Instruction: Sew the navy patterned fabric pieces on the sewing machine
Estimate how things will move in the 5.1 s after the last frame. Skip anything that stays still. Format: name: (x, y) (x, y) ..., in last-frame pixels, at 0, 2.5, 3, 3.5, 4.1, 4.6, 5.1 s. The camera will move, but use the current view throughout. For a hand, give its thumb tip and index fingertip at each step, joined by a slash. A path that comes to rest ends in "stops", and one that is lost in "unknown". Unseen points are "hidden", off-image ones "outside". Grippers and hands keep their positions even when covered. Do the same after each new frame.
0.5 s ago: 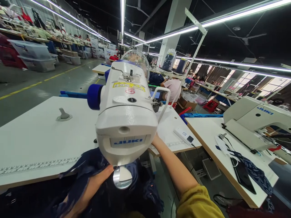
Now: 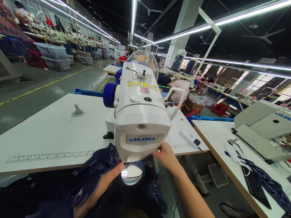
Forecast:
right hand: (150, 147)/(148, 146) (136, 159)/(138, 152) (137, 158)/(137, 156) (144, 160)/(144, 154) (145, 158)/(145, 156) stops

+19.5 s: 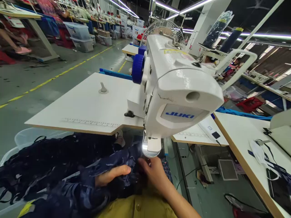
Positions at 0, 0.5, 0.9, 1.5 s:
navy patterned fabric garment: (116, 176) (125, 175) (127, 169) (134, 168)
right hand: (141, 160)/(140, 158) (160, 157)/(157, 156) (172, 155)/(166, 150) (177, 156)/(174, 153)

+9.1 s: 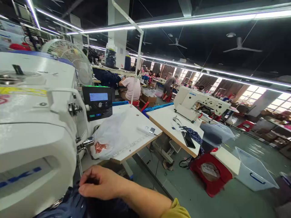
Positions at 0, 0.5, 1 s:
navy patterned fabric garment: (75, 205) outside outside

